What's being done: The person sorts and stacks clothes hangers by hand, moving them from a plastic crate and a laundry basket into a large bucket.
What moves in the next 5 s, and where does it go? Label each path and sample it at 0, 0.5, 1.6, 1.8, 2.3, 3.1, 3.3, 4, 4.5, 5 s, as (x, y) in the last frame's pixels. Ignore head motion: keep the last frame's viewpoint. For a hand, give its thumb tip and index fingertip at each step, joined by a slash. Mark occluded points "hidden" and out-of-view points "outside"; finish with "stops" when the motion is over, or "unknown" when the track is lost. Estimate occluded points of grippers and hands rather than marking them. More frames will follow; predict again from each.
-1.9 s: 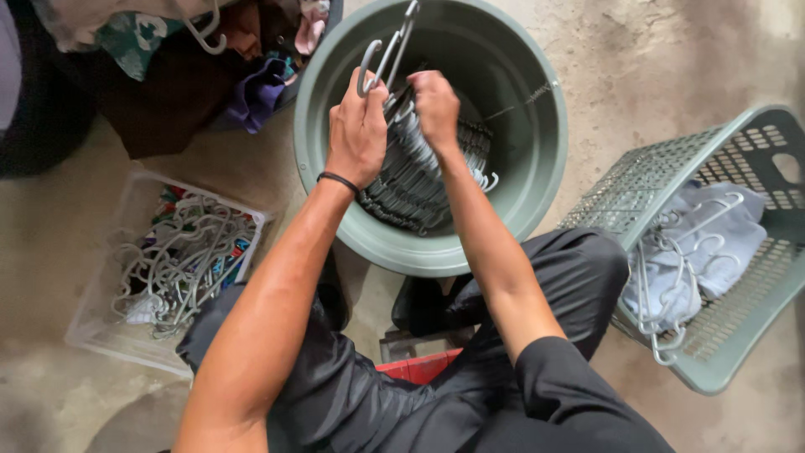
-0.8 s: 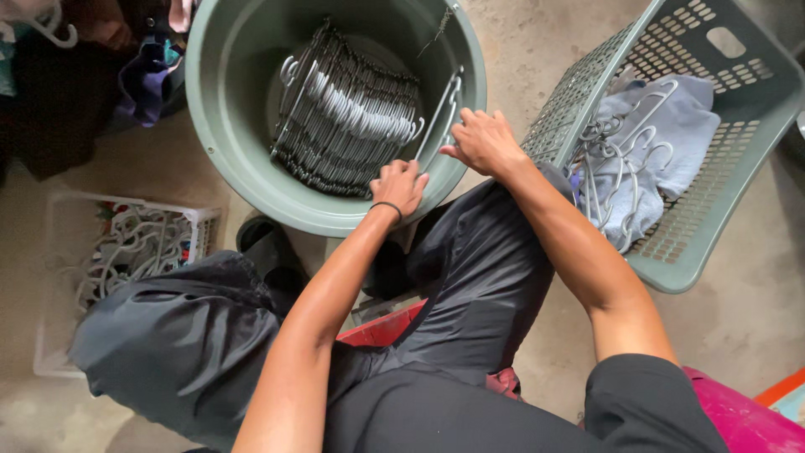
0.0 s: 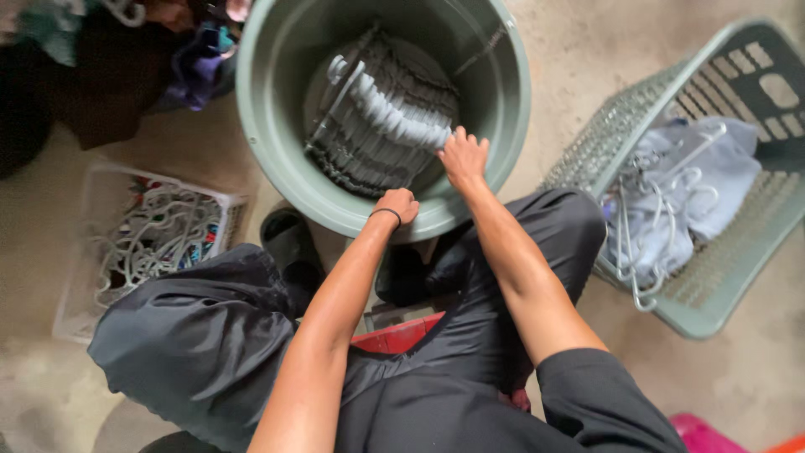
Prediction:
bunch of gray hangers: hidden hidden (196, 217) (183, 226) (119, 202) (363, 225) (373, 211) (371, 211) (351, 195) (390, 176)
left hand: (414, 204)/(412, 205) (374, 187)/(380, 192) (193, 243)/(175, 237) (172, 239)/(149, 232) (100, 185)/(62, 175) (348, 185)/(346, 182) (351, 190)/(347, 178) (327, 189)/(332, 191) (364, 167)/(364, 172) (380, 176)/(393, 182)
right hand: (439, 153)/(451, 146) (394, 172)/(408, 161) (230, 203)/(220, 194) (201, 208)/(203, 192) (169, 169)/(176, 158) (376, 168)/(376, 158) (403, 136)/(396, 146) (438, 127)/(437, 145) (376, 189)/(370, 187) (376, 198)/(370, 178)

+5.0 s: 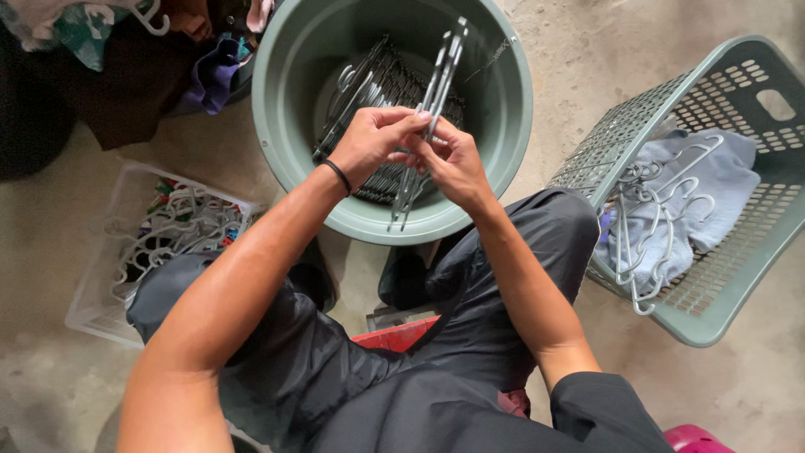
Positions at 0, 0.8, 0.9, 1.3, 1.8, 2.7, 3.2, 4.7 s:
bunch of gray hangers: (428, 120) (436, 112) (420, 111) (402, 156) (468, 141) (479, 141) (478, 140) (452, 162)
left hand: (420, 115)/(430, 125) (421, 119)/(424, 128) (421, 120)/(419, 134) (417, 136)/(424, 147) (462, 126)/(471, 129) (456, 161)/(459, 164) (458, 163)/(443, 162) (439, 199)/(425, 175)
right hand: (412, 140)/(406, 124) (421, 138)/(423, 121) (416, 141)/(434, 117) (402, 162)/(413, 112) (470, 146)/(483, 102) (496, 153)/(508, 117) (488, 129)/(512, 125) (477, 144)/(497, 123)

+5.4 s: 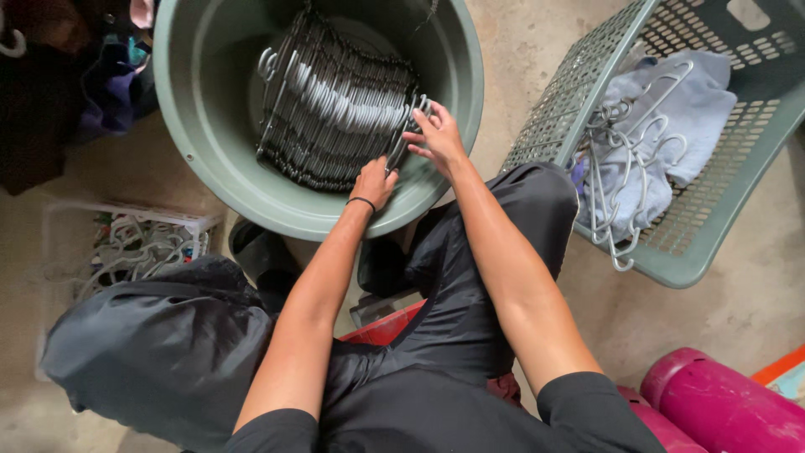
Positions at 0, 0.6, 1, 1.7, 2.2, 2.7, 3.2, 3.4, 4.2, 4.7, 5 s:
bunch of gray hangers: (405, 136) (400, 137) (398, 141) (395, 152) hidden hidden hidden hidden hidden hidden hidden
large bunch of gray hangers: (141, 249) (141, 249) (141, 249) (141, 249) (141, 249) (141, 249) (143, 244) (140, 244) (40, 278) outside (134, 165)
bunch of gray hangers: hidden hidden hidden hidden hidden hidden hidden hidden (117, 284) (67, 199) (186, 146)
left hand: (397, 171)/(387, 164) (399, 170)/(377, 162) (392, 170)/(369, 178) (375, 201)/(372, 186) (366, 206)/(357, 196) (90, 262)/(85, 260) (122, 259)/(51, 263) (102, 259)/(56, 262) outside outside (49, 163)/(73, 178)
right hand: (416, 113)/(427, 106) (416, 116)/(426, 92) (409, 127)/(422, 95) (407, 134)/(422, 101) (377, 170)/(383, 159) (220, 283)/(250, 272) (165, 279)/(188, 272) (177, 259)/(197, 256) (151, 256)/(169, 256) (55, 249)/(49, 196) (175, 155)/(177, 167)

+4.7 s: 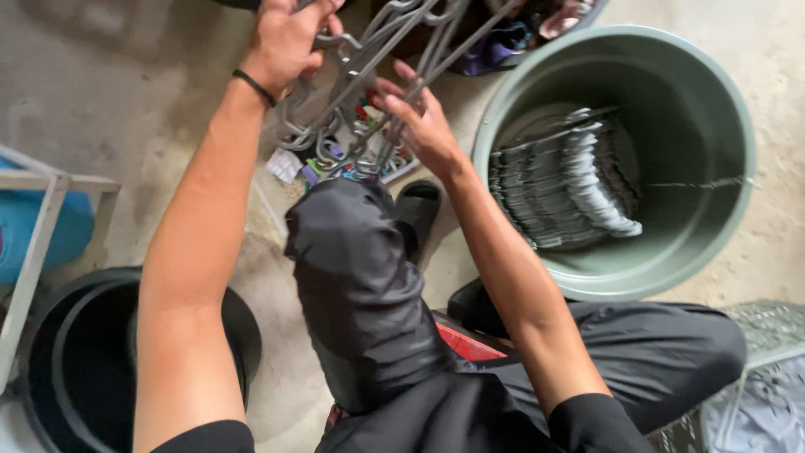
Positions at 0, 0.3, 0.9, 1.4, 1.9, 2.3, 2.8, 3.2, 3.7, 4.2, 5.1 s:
large bunch of gray hangers: (352, 69) (473, 97) (555, 128) (526, 160) (536, 172) (462, 93) (554, 179) (566, 177) (570, 163) (486, 143) (575, 166)
bunch of gray hangers: (421, 82) (550, 110) (635, 200) (698, 207) (679, 175) (730, 195) (676, 191) (655, 195) (662, 188) (678, 207) (644, 198)
left hand: outside/(330, 22) (496, 59)/(481, 76) (560, 101)/(529, 123) (558, 142)/(576, 123) (571, 169)/(557, 162) (499, 57)/(489, 61) (590, 151)/(585, 149) (599, 187)/(590, 162) (595, 151)/(594, 130) (558, 112)/(563, 113) (617, 131)/(632, 136)
right hand: (393, 102)/(403, 72) (539, 110)/(525, 117) (665, 205)/(623, 220) (689, 198)/(666, 224) (616, 177)/(630, 210) (657, 188)/(674, 226) (604, 186)/(618, 217) (584, 193)/(594, 223) (605, 191)/(593, 197) (732, 230)/(684, 243) (666, 202)/(633, 175)

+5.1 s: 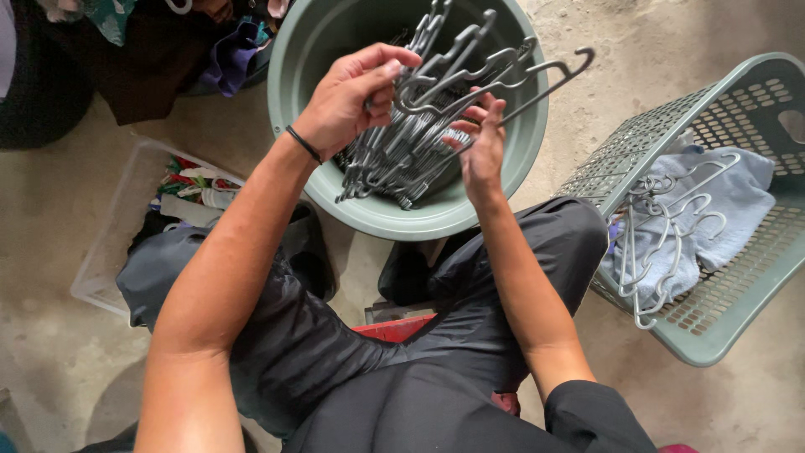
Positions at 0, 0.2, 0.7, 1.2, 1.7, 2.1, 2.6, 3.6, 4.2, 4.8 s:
large bunch of gray hangers: (396, 113) (395, 113) (364, 143) (391, 142) (401, 134) (418, 151) (364, 183) (381, 93) (501, 110) (494, 135)
bunch of gray hangers: (484, 107) (504, 106) (534, 157) (450, 190) (447, 169) hidden hidden hidden hidden hidden
left hand: (397, 67)/(418, 64) (388, 50)/(408, 52) (379, 63)/(394, 64) (395, 51)/(426, 113) (431, 134)/(431, 114) (450, 118)/(421, 119) (354, 137)/(350, 123) (336, 71)/(309, 40) (460, 181)/(458, 176) (494, 163)/(483, 144)
right hand: (499, 104)/(469, 89) (528, 104)/(498, 89) (485, 144)/(482, 140) (427, 245)/(448, 235) (443, 224)/(429, 203) (417, 172)/(418, 113) (410, 151)/(405, 139) (420, 44)/(433, 38) (551, 98)/(551, 78) (535, 114)/(529, 117)

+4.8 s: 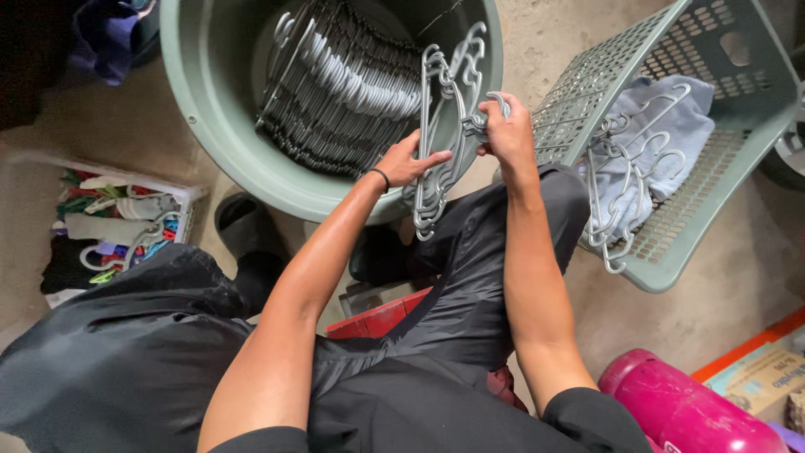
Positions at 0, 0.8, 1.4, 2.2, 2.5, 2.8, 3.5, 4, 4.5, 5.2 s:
large bunch of gray hangers: (447, 126) (428, 147) (418, 144) (412, 169) stops
small bunch of gray hangers: (136, 245) (136, 245) (136, 245) (136, 245) (130, 245) (124, 244) (93, 257) (164, 172) (349, 140) (218, 44)
left hand: (448, 153)/(433, 129) (422, 151)/(410, 162) (434, 187)/(394, 163) (319, 222)/(301, 211) (186, 250)/(176, 237) (106, 257)/(97, 254) (80, 283)/(76, 277) (96, 232)/(123, 227) (327, 127)/(341, 138) (211, 45)/(216, 54)
right hand: (487, 97)/(481, 99) (461, 91)/(469, 81) (436, 94)/(445, 88) (370, 120)/(370, 99) (205, 237)/(198, 231) (172, 224)/(153, 220) (139, 217)/(128, 208) (234, 126)/(215, 106) (436, 130)/(430, 123) (202, 125)/(193, 92)

